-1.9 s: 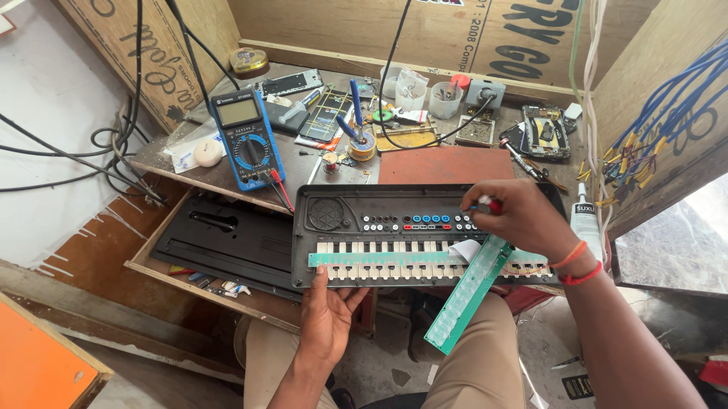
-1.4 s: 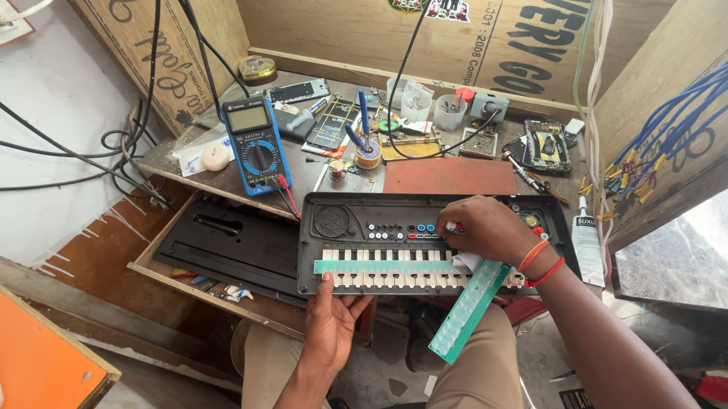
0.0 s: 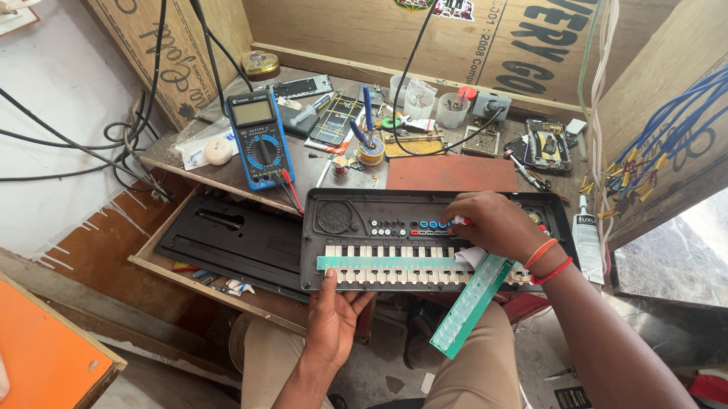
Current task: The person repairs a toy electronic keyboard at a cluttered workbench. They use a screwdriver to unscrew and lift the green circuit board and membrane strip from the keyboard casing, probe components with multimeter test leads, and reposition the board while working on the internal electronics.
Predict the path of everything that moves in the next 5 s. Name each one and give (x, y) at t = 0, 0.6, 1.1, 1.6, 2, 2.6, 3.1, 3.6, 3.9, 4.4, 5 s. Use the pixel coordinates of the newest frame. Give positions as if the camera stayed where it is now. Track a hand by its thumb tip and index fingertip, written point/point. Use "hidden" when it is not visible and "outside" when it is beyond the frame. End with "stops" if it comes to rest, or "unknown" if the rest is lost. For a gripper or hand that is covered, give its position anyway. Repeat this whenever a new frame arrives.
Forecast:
black toy keyboard casing: (439, 242) (440, 240) (441, 238) (441, 239) (441, 239) (440, 238) (441, 234) (441, 229) stops
red screwdriver with white cap: (462, 220) (452, 216) (428, 218) (430, 216) (427, 215) (513, 191) (654, 228) (632, 248) (623, 248) (614, 244) (620, 244)
right hand: (452, 231)/(448, 222) (441, 227)/(434, 217) (423, 231)/(415, 221) (420, 230)/(415, 221) (420, 222)/(416, 218) (480, 188)/(478, 178) (703, 218)/(643, 223) (664, 267)/(631, 239) (644, 258)/(614, 239) (598, 230)/(598, 223) (603, 229)/(608, 229)

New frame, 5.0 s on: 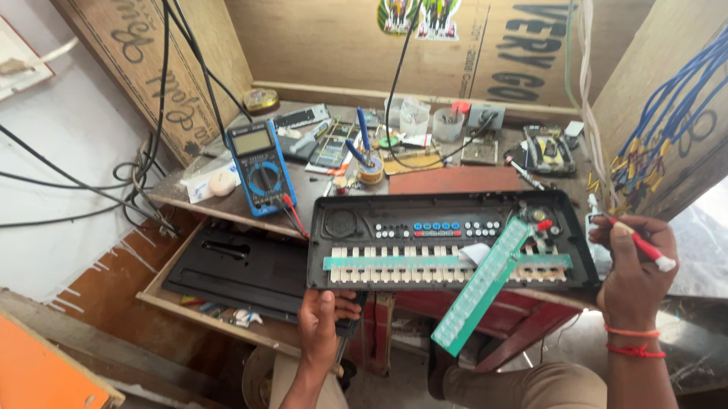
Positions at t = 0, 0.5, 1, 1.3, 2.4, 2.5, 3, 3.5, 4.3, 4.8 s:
black toy keyboard casing: (448, 241) (448, 241) (448, 246) (450, 253) (455, 266) stops
red screwdriver with white cap: (640, 242) (632, 239) (637, 249) (643, 257) (642, 262) (641, 263) (639, 263) (636, 260) stops
left hand: (328, 294)/(338, 283) (326, 292)/(331, 276) (326, 297)/(332, 284) (327, 306)/(328, 289) (330, 319)/(328, 302) stops
right hand: (619, 227)/(624, 227) (615, 227)/(619, 222) (618, 232)/(616, 228) (621, 240)/(618, 237) (642, 257)/(632, 263) (642, 258)/(632, 264) (643, 262)/(632, 265) (640, 260)/(630, 262) stops

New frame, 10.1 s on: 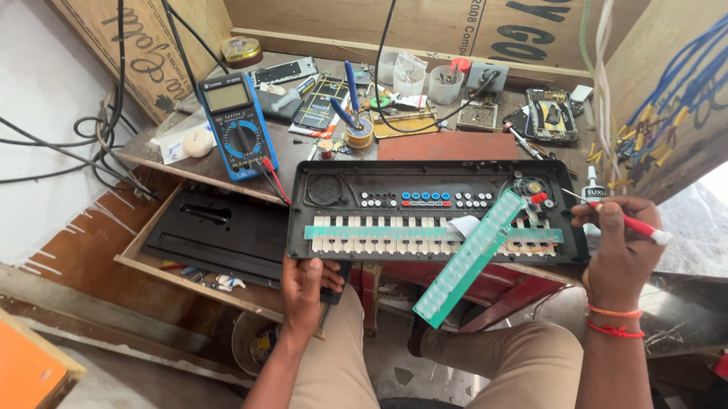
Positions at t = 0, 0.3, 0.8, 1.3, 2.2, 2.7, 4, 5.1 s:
long green circuit board with membrane strip: (471, 257) (471, 257) (471, 257) (471, 257) (471, 257) (471, 257) (471, 256) (434, 201)
red screwdriver with white cap: (623, 219) (618, 216) (622, 210) (620, 211) (609, 210) (609, 210) (613, 206) (606, 207)
left hand: (316, 261)/(314, 241) (314, 255)/(311, 238) (309, 253)/(308, 237) (311, 259)/(309, 239) (317, 260)/(329, 264) (326, 262)/(339, 275) (429, 312)/(417, 277) (385, 206)/(374, 202)
right hand: (610, 202)/(607, 208) (603, 198)/(601, 204) (602, 198)/(607, 202) (608, 201)/(607, 192) (599, 201)/(591, 200) stops

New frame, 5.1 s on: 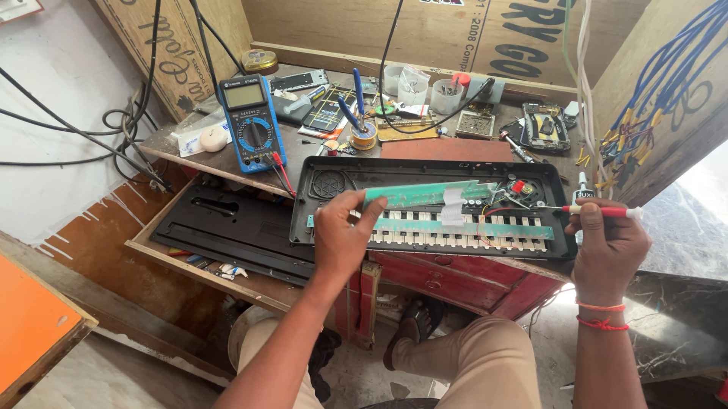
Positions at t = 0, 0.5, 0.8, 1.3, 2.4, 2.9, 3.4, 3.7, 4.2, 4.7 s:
red screwdriver with white cap: (596, 211) (594, 211) (593, 211) (590, 211) (590, 211) (589, 213) (590, 212) (592, 212) (535, 203) (530, 192)
left hand: (385, 202)/(374, 199) (374, 186)/(365, 167) (384, 194)/(376, 167) (409, 211)/(410, 183) (403, 204)/(417, 189) (405, 203)/(419, 190) (415, 195)/(422, 186) (470, 224)/(468, 199) (477, 234)/(471, 206) (482, 235)/(473, 209)
right hand: (588, 203)/(579, 206) (586, 203)/(579, 202) (586, 203)/(578, 205) (584, 204)/(577, 203) (583, 203)/(575, 203) (583, 204)/(575, 203) (584, 205)/(576, 204) (584, 203)/(574, 206) (525, 200)/(528, 198) (518, 188)/(520, 192)

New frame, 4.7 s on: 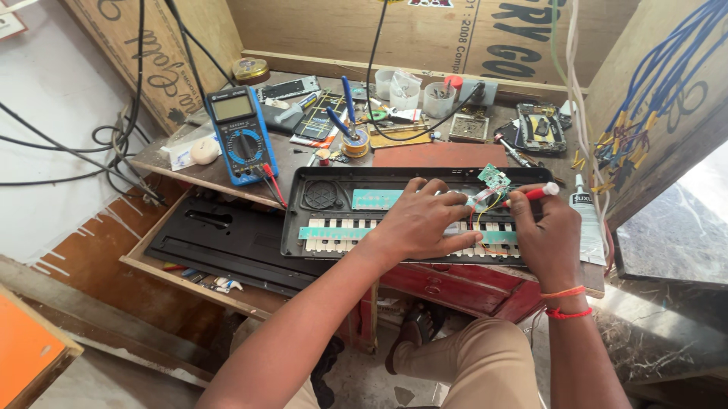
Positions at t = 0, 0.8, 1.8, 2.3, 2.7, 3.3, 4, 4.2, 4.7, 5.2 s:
long green circuit board with membrane strip: (415, 200) (422, 199) (427, 190) (458, 235) (444, 258) stops
red screwdriver with white cap: (527, 195) (564, 224) (552, 230) (622, 233) (576, 195) (495, 192) (486, 194) (489, 190) (483, 185) (478, 192)
left hand: (478, 241)/(469, 214) (415, 225)/(406, 188) (387, 190)/(393, 181) (404, 266)/(413, 253) (397, 294)/(410, 283) (326, 292)/(293, 254) (311, 287)/(280, 250) stops
right hand: (514, 192)/(516, 196) (546, 216)/(550, 206) (538, 219)/(545, 209) (610, 235)/(614, 224) (552, 187)/(562, 184) (492, 207)/(490, 194) (492, 211)/(484, 197) (486, 208)/(483, 193) (479, 202)/(476, 189) (474, 208)/(473, 195)

